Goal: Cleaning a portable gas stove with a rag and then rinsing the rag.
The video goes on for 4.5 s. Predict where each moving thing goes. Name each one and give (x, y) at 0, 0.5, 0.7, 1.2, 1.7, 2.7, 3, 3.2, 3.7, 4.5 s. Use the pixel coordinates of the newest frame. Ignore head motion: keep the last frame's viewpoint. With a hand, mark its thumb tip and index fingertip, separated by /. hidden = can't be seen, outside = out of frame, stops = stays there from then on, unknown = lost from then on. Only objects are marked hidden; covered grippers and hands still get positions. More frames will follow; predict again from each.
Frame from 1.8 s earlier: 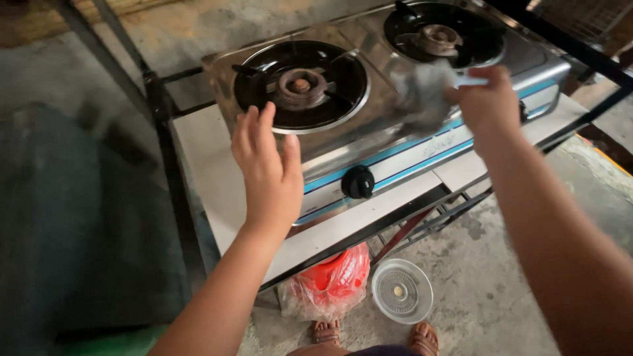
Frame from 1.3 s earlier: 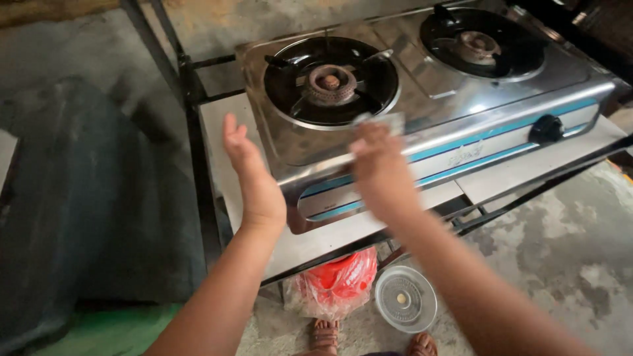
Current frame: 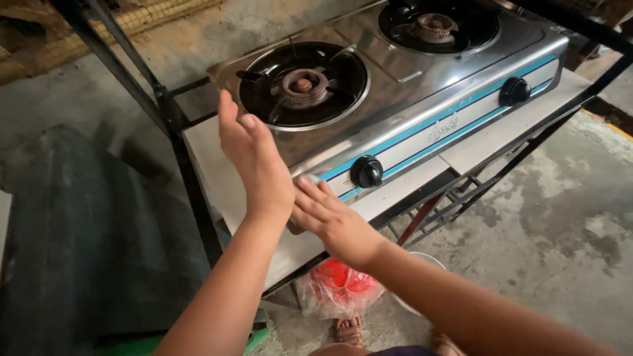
grey cleaning rag: (309, 185) (440, 159) (444, 152) (451, 137) (498, 139) (488, 110) (466, 85) (467, 67) (491, 121) outside
left hand: (250, 118)/(222, 96) (381, 111)/(358, 81) (407, 107)/(395, 78) (419, 112)/(403, 77) (439, 114)/(439, 75) (473, 96)/(451, 56) (470, 82)/(459, 45) (460, 84)/(454, 44) (458, 95)/(453, 53) outside
right hand: (326, 227)/(290, 197) (450, 155)/(448, 138) (392, 138)/(384, 120) (436, 156)/(450, 124) (511, 140)/(505, 127) (488, 108)/(510, 94) (459, 99)/(450, 95) (436, 95)/(437, 75) (500, 99)/(502, 94) outside

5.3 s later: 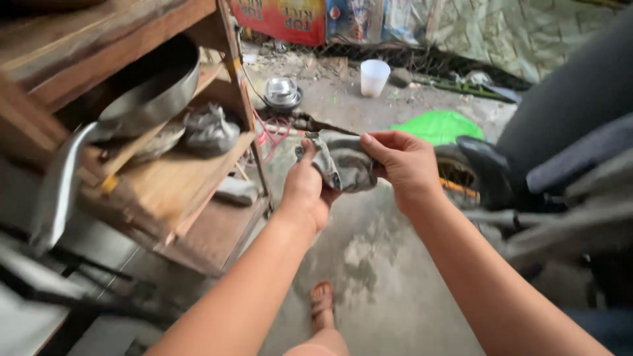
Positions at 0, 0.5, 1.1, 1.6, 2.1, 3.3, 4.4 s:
grey cleaning rag: (342, 164) (318, 94) (251, 74) (217, 46) (199, 40) (200, 46) (196, 31)
left hand: (310, 139)/(334, 143) (296, 74)/(308, 76) (233, 68)/(243, 58) (199, 39)/(207, 31) (180, 33)/(188, 29) (187, 40)/(192, 38) (175, 16)/(182, 26)
right hand: (369, 138)/(367, 136) (345, 76)/(344, 81) (281, 27)/(275, 44) outside outside outside outside

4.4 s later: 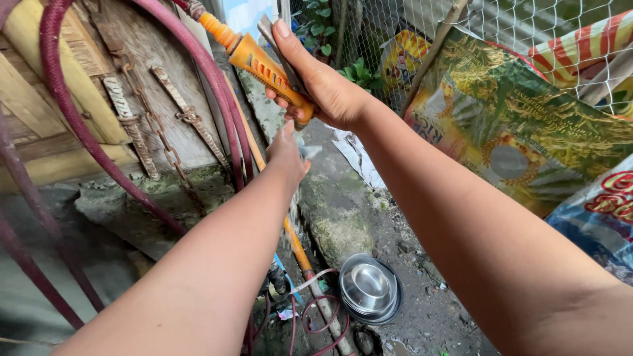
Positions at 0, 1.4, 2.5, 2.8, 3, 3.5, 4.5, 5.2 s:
left hand: (286, 124)/(294, 134) (288, 136)/(302, 142) (290, 135)/(297, 145) (286, 136)/(293, 140) (303, 144)/(302, 142) (295, 137)/(304, 141) (289, 139)/(294, 145) (297, 129)/(309, 144)
right hand: (284, 23)/(259, 84) (296, 29)/(268, 92) (294, 29)/(265, 88) (292, 24)/(266, 90) (292, 30)/(270, 97) (294, 29)/(265, 91) (293, 24)/(273, 96) (295, 23)/(267, 88)

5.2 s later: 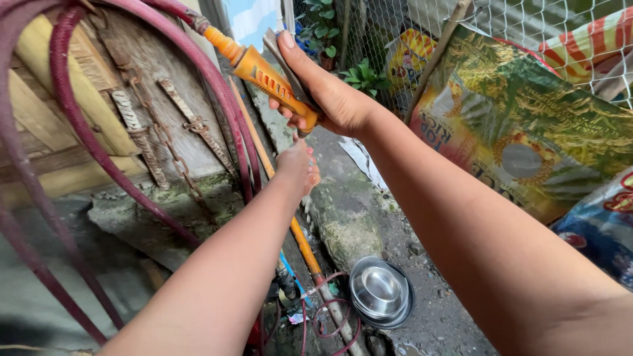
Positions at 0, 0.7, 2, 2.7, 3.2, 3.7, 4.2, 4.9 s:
grey cleaning rag: hidden hidden hidden hidden hidden (309, 183) (304, 197) (308, 187)
left hand: (297, 134)/(309, 148) (309, 117)/(270, 105) (308, 72)/(301, 93) (302, 70)/(296, 95) (309, 71)/(300, 94) stops
right hand: (288, 34)/(264, 96) (276, 137)/(269, 146) (280, 74)/(265, 78) (300, 118)/(284, 119) (262, 85)/(255, 105) (291, 110)/(291, 118) (289, 130)/(288, 125) (292, 130)/(294, 117)

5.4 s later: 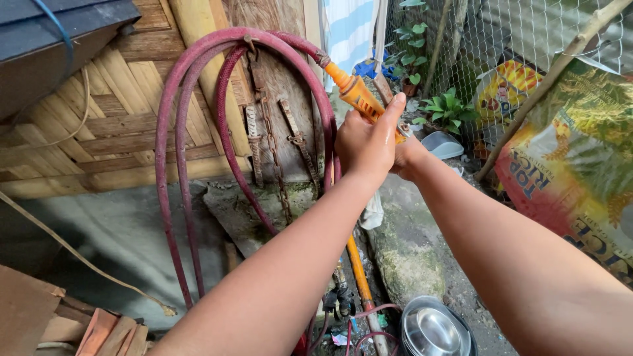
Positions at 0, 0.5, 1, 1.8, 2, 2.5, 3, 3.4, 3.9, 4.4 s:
grey cleaning rag: (372, 210) (378, 221) (367, 221) (425, 197) (415, 178) hidden hidden hidden hidden hidden
orange hose spray nozzle: (364, 101) (365, 102) (367, 102) (339, 104) stops
left hand: (402, 96)/(386, 117) (402, 97)/(380, 118) (406, 98)/(382, 117) (412, 175)/(422, 177) (394, 162)/(405, 177) (374, 134)/(407, 158) (380, 152)/(403, 161) (398, 164)/(411, 168) (422, 212)/(436, 224) (392, 253)/(391, 261)
right hand: (363, 151)/(366, 137) (364, 156)/(361, 146) (368, 145)/(364, 140) (425, 166)/(411, 181) (413, 171)/(403, 163) (393, 133)/(378, 157) (386, 150)/(383, 163) (399, 167)/(394, 174) (422, 228)/(410, 228) (416, 271)/(408, 264)

